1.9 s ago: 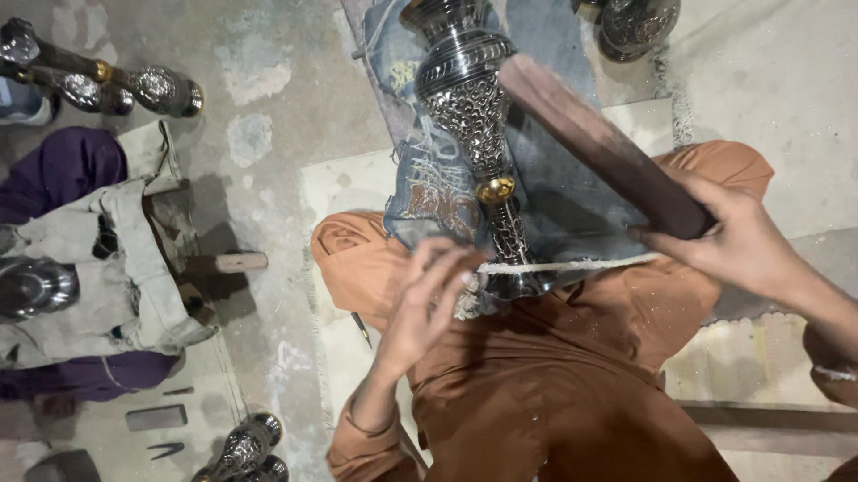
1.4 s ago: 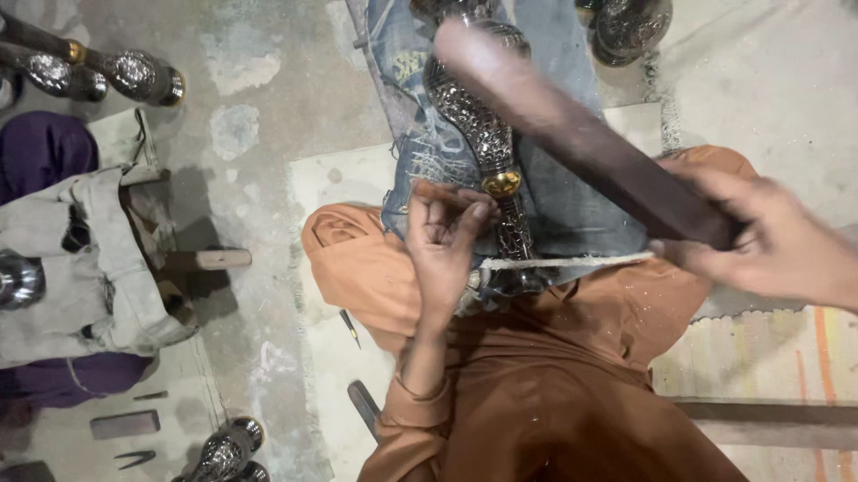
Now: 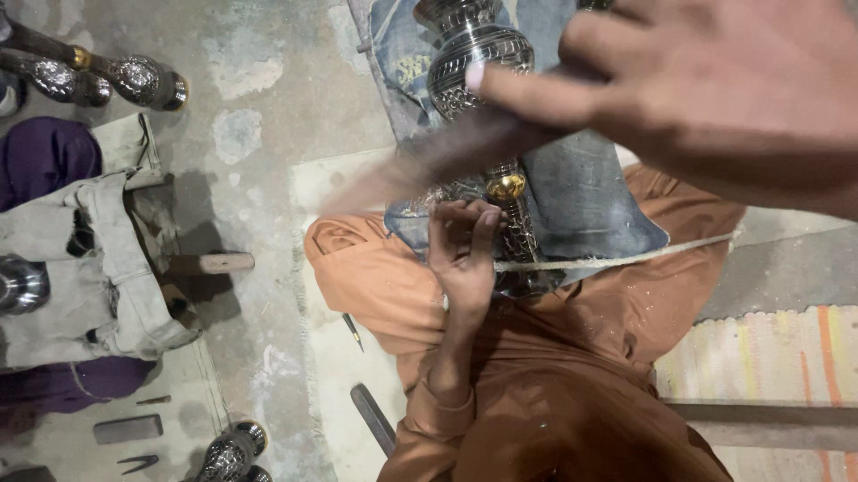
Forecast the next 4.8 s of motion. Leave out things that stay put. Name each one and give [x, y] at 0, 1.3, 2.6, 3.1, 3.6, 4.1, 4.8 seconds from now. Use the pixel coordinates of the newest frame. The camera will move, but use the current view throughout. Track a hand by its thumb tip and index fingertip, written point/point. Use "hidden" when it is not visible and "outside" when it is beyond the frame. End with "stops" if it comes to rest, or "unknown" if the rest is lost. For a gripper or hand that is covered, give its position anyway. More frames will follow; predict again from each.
long wooden mallet stick: [489, 137] [480, 142] [520, 133] [523, 138] [580, 159] [574, 167] [487, 126]
small reddish-brown chisel: [464, 212] [467, 213] [463, 214] [463, 231] stops
left hand: [490, 217]/[472, 209] [491, 219]/[474, 209] [488, 217]/[470, 206] [491, 231]/[452, 207] [490, 231]/[486, 222] [484, 229]/[475, 226] [487, 230]/[476, 220]
right hand: [620, 103]/[516, 82] [626, 112]/[519, 113] [599, 94]/[487, 99] [661, 136]/[569, 108] [687, 156]/[620, 141] [650, 169]/[582, 124] [616, 182]/[569, 87]

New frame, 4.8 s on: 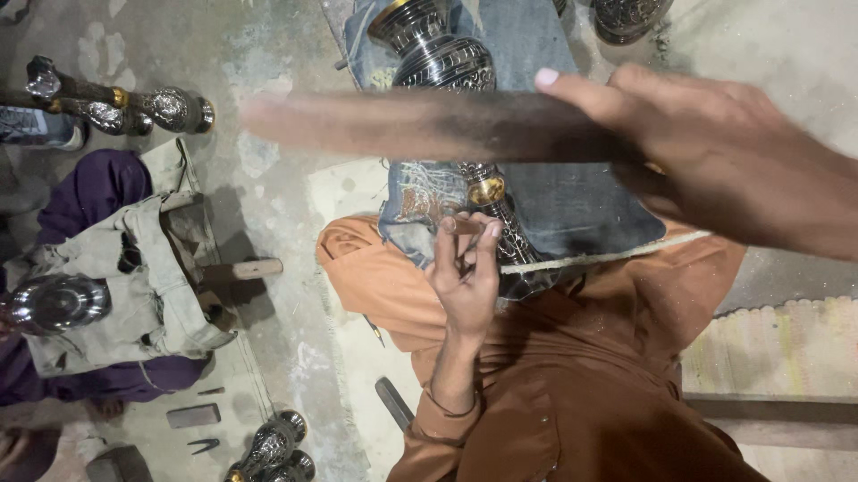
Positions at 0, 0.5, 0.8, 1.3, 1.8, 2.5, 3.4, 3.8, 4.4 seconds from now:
long wooden mallet stick: [469, 127] [541, 159] [540, 156] [401, 96] [540, 163] [601, 193] [546, 184] [585, 178] [563, 182]
small reddish-brown chisel: [469, 226] [470, 226] [469, 225] [462, 222] [463, 244] hidden [483, 243] hidden hidden
left hand: [490, 227]/[478, 217] [491, 226]/[481, 219] [491, 226]/[482, 214] [482, 225]/[466, 208] [482, 242]/[464, 232] [493, 253]/[487, 241] [497, 238]/[485, 235] [499, 238]/[486, 237] [494, 232]/[483, 230]
right hand: [611, 173]/[545, 81] [641, 126]/[543, 128] [635, 165]/[606, 131] [622, 136]/[538, 69] [624, 154]/[540, 146] [653, 182]/[583, 140] [652, 171]/[604, 122] [654, 189]/[584, 149] [659, 168]/[572, 154]

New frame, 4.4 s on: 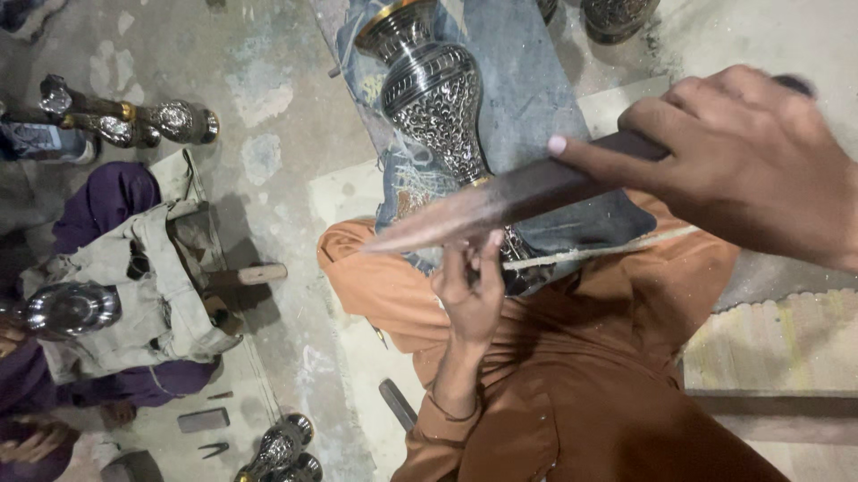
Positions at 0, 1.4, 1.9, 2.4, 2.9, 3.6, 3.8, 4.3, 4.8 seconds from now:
long wooden mallet stick: [556, 181] [540, 166] [539, 216] [546, 187] [575, 146] [559, 155] [568, 152] [495, 181] [576, 155]
small reddish-brown chisel: hidden [444, 275] [454, 242] [447, 247] [475, 245] [474, 246] [473, 246] [472, 247] hidden
left hand: [491, 232]/[481, 230] [473, 263]/[443, 259] [476, 234]/[448, 234] [473, 244]/[449, 234] [493, 244]/[483, 238] [488, 247]/[479, 250] [488, 245]/[476, 245] [489, 246]/[476, 244] [493, 245]/[477, 228]
right hand: [651, 164]/[563, 152] [606, 244]/[594, 192] [555, 279]/[568, 231] [566, 280]/[572, 228] [678, 208]/[645, 138] [597, 141]/[502, 139] [594, 153]/[489, 142] [619, 147]/[519, 128] [614, 151]/[525, 140]

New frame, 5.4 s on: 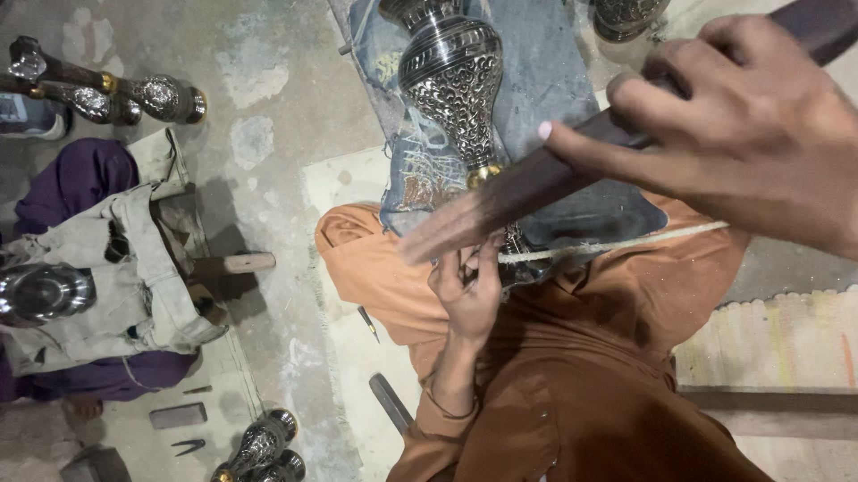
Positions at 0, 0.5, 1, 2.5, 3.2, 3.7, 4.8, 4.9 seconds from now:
long wooden mallet stick: [590, 147] [502, 148] [484, 135] [662, 233] [710, 211] [652, 232] [706, 215] [741, 169]
small reddish-brown chisel: hidden [467, 227] [462, 226] [553, 206] [552, 207] [550, 209] [491, 203] [481, 214]
left hand: [490, 239]/[480, 222] [485, 230]/[478, 226] [482, 236]/[474, 224] [537, 233]/[575, 181] [539, 233]/[573, 180] [538, 236]/[573, 189] [495, 224]/[502, 176] [496, 234]/[491, 190]
right hand: [633, 155]/[558, 139] [654, 124]/[565, 86] [623, 120]/[540, 71] [673, 291]/[696, 241] [686, 269]/[710, 224] [686, 280]/[705, 222] [704, 288]/[725, 220] [735, 272]/[790, 193]

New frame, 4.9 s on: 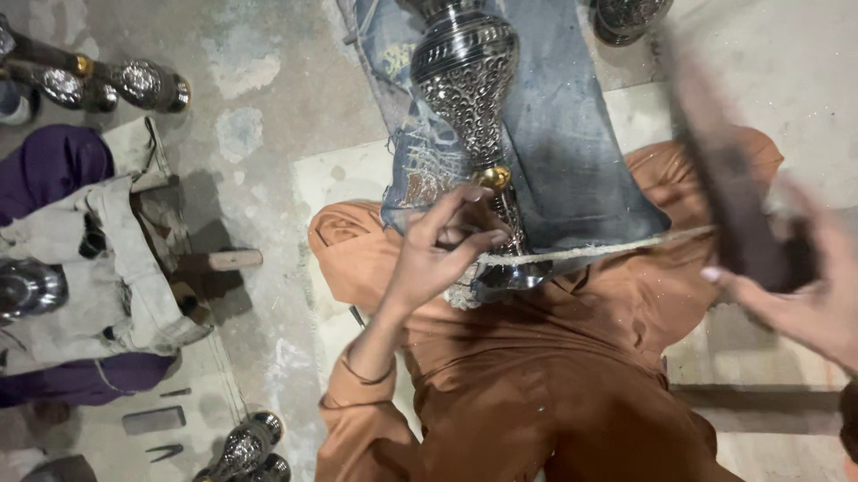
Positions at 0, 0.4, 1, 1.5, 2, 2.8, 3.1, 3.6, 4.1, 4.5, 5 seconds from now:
long wooden mallet stick: [731, 174] [633, 150] [584, 144] [587, 137] [555, 152] [550, 166] [527, 115] [556, 164] [497, 122] [524, 118] [588, 133]
small reddish-brown chisel: [480, 213] [484, 217] [458, 201] [476, 210] [472, 210] [469, 216] [478, 212] [475, 213] [476, 205] [477, 203] [345, 90]
left hand: [494, 234]/[490, 189] [498, 231]/[486, 195] [477, 217]/[460, 180] [492, 225]/[482, 195] [491, 226]/[481, 198] [492, 229]/[487, 220] [494, 230]/[490, 198] [492, 224]/[488, 212] [495, 221]/[482, 187] [494, 223]/[486, 191] [370, 101]/[318, 52]
right hand: [723, 274]/[777, 197] [715, 217]/[730, 122] [721, 176]/[676, 99] [721, 124]/[620, 116] [657, 160]/[579, 115] [654, 148]/[576, 116] [646, 151]/[578, 108] [677, 165]/[591, 134] [663, 127]/[566, 102] [634, 153]/[565, 81] [697, 178]/[681, 97]

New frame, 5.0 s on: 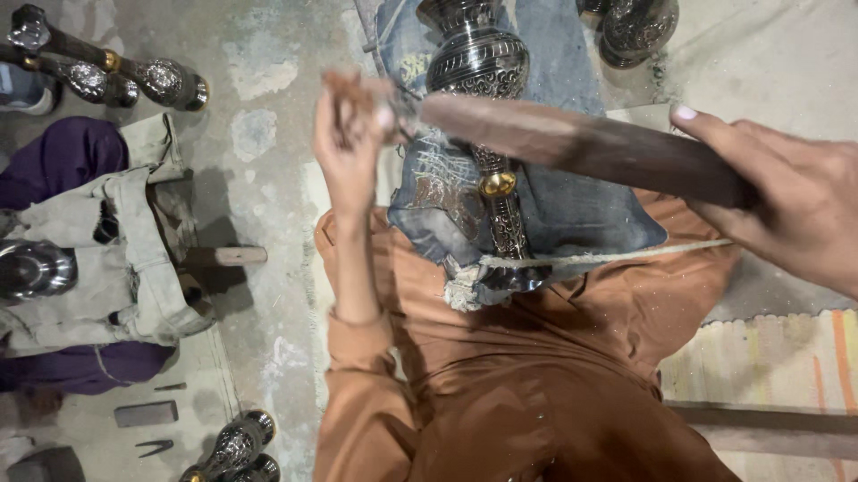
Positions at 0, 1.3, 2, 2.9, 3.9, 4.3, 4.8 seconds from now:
long wooden mallet stick: [590, 147] [541, 142] [603, 149] [629, 93] [599, 135] [593, 104] [587, 168]
small reddish-brown chisel: [359, 96] hidden [494, 204] stops
engraved metal vase with gold band: [489, 150] [483, 128] stops
left hand: [383, 108]/[336, 60] outside [506, 226]/[508, 177] [484, 220]/[490, 179] [482, 220]/[496, 195] [483, 220]/[499, 190] [492, 219]/[501, 184]
right hand: [693, 195]/[679, 117] [551, 240]/[533, 185] [653, 236]/[649, 171] [666, 160]/[662, 68] [661, 192]/[626, 125] [652, 198]/[630, 114] [681, 204]/[650, 148]

